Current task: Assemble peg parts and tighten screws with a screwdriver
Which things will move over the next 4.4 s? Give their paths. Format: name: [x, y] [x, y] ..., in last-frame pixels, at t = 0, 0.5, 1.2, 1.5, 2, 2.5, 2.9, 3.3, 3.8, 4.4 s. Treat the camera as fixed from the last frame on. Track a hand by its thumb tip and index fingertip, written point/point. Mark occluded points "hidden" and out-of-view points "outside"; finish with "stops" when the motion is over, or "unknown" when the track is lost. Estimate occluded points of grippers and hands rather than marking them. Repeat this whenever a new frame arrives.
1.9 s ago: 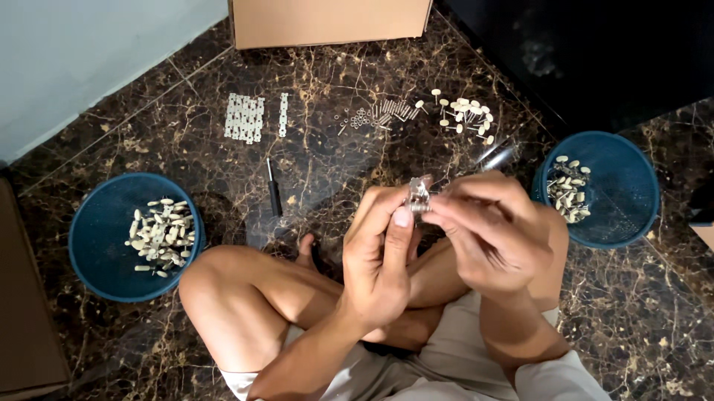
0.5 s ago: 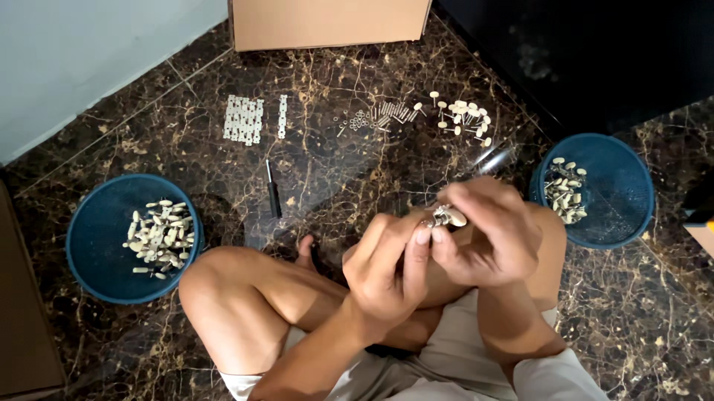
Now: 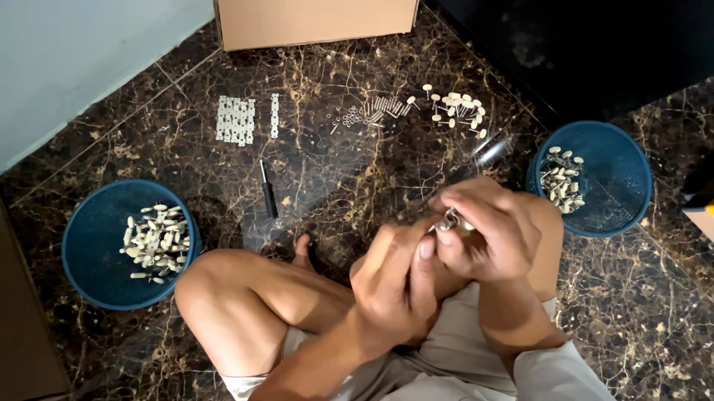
metal tuning peg assembly with cream knob: [448, 221] [417, 205] [225, 161] [259, 155] [305, 155] [367, 180] [359, 177] [358, 168] [339, 155] [271, 142]
left hand: [419, 248]/[431, 221] [400, 235]/[419, 230] [235, 177]/[240, 152] [262, 169]/[272, 162] [294, 172]/[304, 167] [360, 197]/[358, 197] [353, 189]/[353, 192] [353, 181]/[353, 186] [334, 171]/[335, 172] [267, 157]/[266, 163]
right hand: [443, 233]/[447, 197] [431, 215]/[440, 183] [433, 118]/[432, 116] [381, 132]/[382, 125] [381, 133]/[383, 130] [376, 170]/[368, 174] [371, 166]/[364, 171] [357, 160]/[366, 124] [376, 134]/[387, 95] [351, 146]/[347, 126]

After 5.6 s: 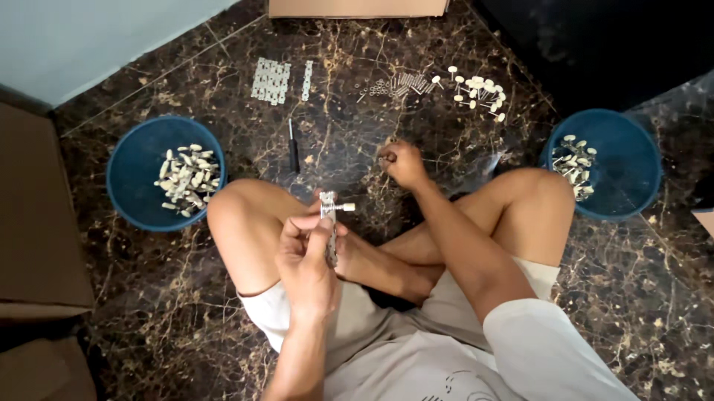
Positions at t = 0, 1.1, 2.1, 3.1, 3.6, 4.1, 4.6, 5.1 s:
metal tuning peg assembly with cream knob: [329, 207] [399, 226] [430, 181] [419, 191] [416, 197] [415, 199] [349, 232] [350, 222]
small metal gear: hidden hidden [429, 182] [417, 191] [415, 197] [414, 195] hidden hidden
left hand: [327, 220]/[324, 223] [395, 248]/[388, 252] [418, 203]/[420, 198] [405, 210]/[407, 213] [410, 215]/[402, 216] [411, 215]/[400, 214] [348, 243]/[340, 250] [344, 228]/[336, 242]
right hand: [378, 164]/[378, 153] [404, 233]/[413, 237] [428, 194]/[434, 186] [420, 204]/[422, 192] [419, 207]/[425, 192] [424, 214]/[433, 187] [406, 145]/[400, 141] [387, 169]/[386, 162]

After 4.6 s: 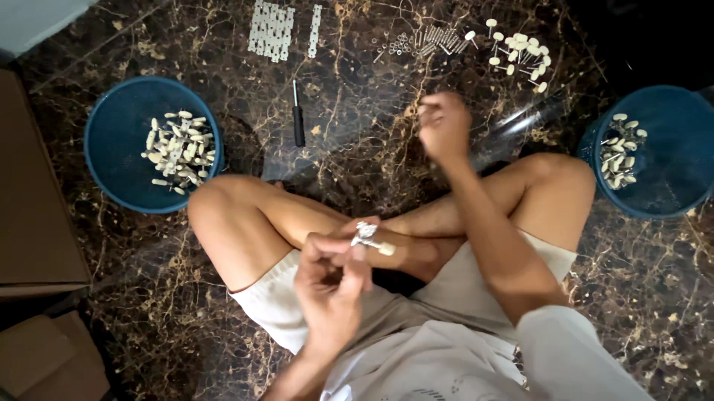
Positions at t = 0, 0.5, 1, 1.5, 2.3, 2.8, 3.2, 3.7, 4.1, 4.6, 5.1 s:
metal tuning peg assembly with cream knob: [365, 237] [364, 216] [379, 210] [404, 209] [413, 208] [414, 209] [417, 212] stops
left hand: [363, 251]/[353, 257] [356, 223]/[347, 237] [365, 224]/[369, 221] [392, 223]/[391, 218] [405, 226]/[398, 221] [406, 225]/[399, 224] [406, 225]/[400, 226] [407, 227]/[403, 223] [411, 227]/[403, 225] [410, 226]/[403, 225] [404, 230]/[400, 228]
right hand: [427, 113]/[420, 107] [402, 138]/[401, 129] [404, 131]/[407, 126] [442, 209]/[457, 194] [428, 220]/[425, 214] [423, 215]/[420, 213] [424, 224]/[436, 207] [424, 216]/[434, 205] [424, 216]/[435, 209] [426, 217]/[434, 211] [424, 222]/[432, 219]

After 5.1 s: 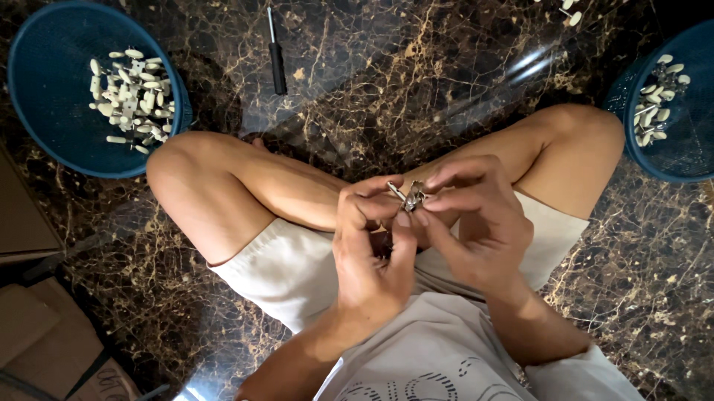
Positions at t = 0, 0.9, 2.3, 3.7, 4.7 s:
metal tuning peg assembly with cream knob: [413, 197] [410, 192] [415, 213] [426, 202] [416, 206]
black-handled screwdriver: [276, 53] [276, 53] [529, 141] [529, 326] [483, 248]
small metal post: [396, 190] [397, 186] [391, 202] [412, 193] [390, 201]
left hand: [397, 215]/[392, 213] [399, 210]/[393, 210] [399, 232]/[391, 229] [412, 219]/[406, 218] [402, 227]/[392, 226]
right hand: [420, 207]/[429, 205] [415, 200]/[428, 198] [539, 160]/[560, 142] [540, 373]/[577, 343] [474, 257]/[487, 232]

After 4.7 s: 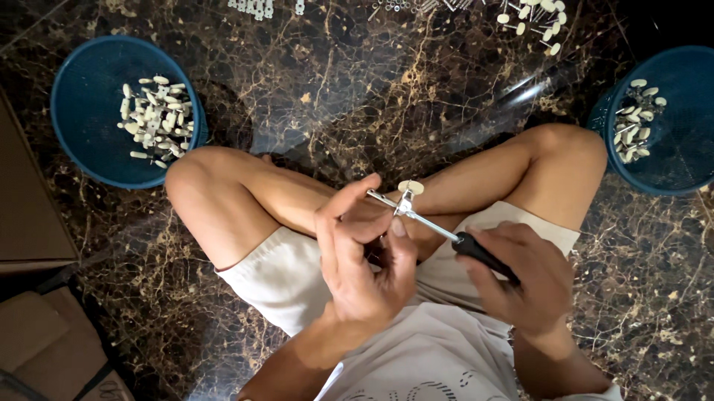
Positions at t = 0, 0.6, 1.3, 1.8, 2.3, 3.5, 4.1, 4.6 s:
metal tuning peg assembly with cream knob: [405, 203] [408, 202] [408, 200] [413, 205] [433, 196] [443, 187] [439, 193] [455, 216]
black-handled screwdriver: [469, 245] [477, 240] [470, 247] [474, 250] [464, 246] [473, 242] [520, 234] [536, 273]
small metal post: [382, 198] [386, 198] [388, 193] [392, 199] [416, 186] [427, 179] hidden hidden
left hand: [393, 221]/[384, 220] [395, 220]/[387, 223] [400, 216]/[386, 215] [403, 218]/[393, 220] [398, 217]/[406, 205] [430, 209]/[414, 215] [420, 206]/[419, 216] [434, 232]/[432, 235]
right hand: [464, 259]/[476, 236] [465, 249]/[490, 229] [459, 261]/[480, 228] [460, 255]/[468, 238] [448, 249]/[473, 231] [460, 247]/[480, 229] [499, 229]/[510, 212] [459, 234]/[484, 221]

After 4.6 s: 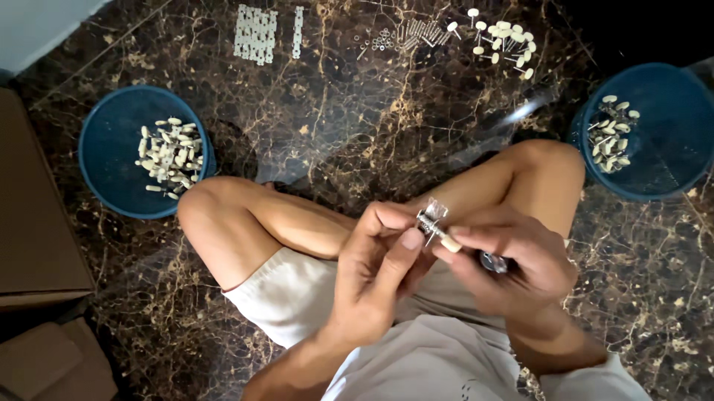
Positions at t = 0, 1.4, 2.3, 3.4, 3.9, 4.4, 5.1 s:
metal tuning peg assembly with cream knob: [431, 222] [414, 201] [402, 212] [389, 204] [386, 202] [383, 194] [389, 189]
black-handled screwdriver: [493, 262] [492, 241] [477, 245] [455, 231] [458, 223] [454, 212] [460, 201]
small metal post: hidden [393, 199] [385, 210] [374, 203] [372, 200] [369, 192] [369, 187]
left hand: [411, 236]/[411, 240] [401, 222]/[414, 227] [359, 193]/[402, 261] [355, 186]/[388, 249] [355, 188]/[386, 247] [353, 184]/[385, 242] [377, 196]/[402, 224]
right hand: [437, 239]/[457, 225] [475, 248]/[492, 219] [468, 252]/[478, 232] [457, 240]/[451, 214] [453, 240]/[443, 209] [446, 228]/[459, 200] [461, 215]/[443, 190]

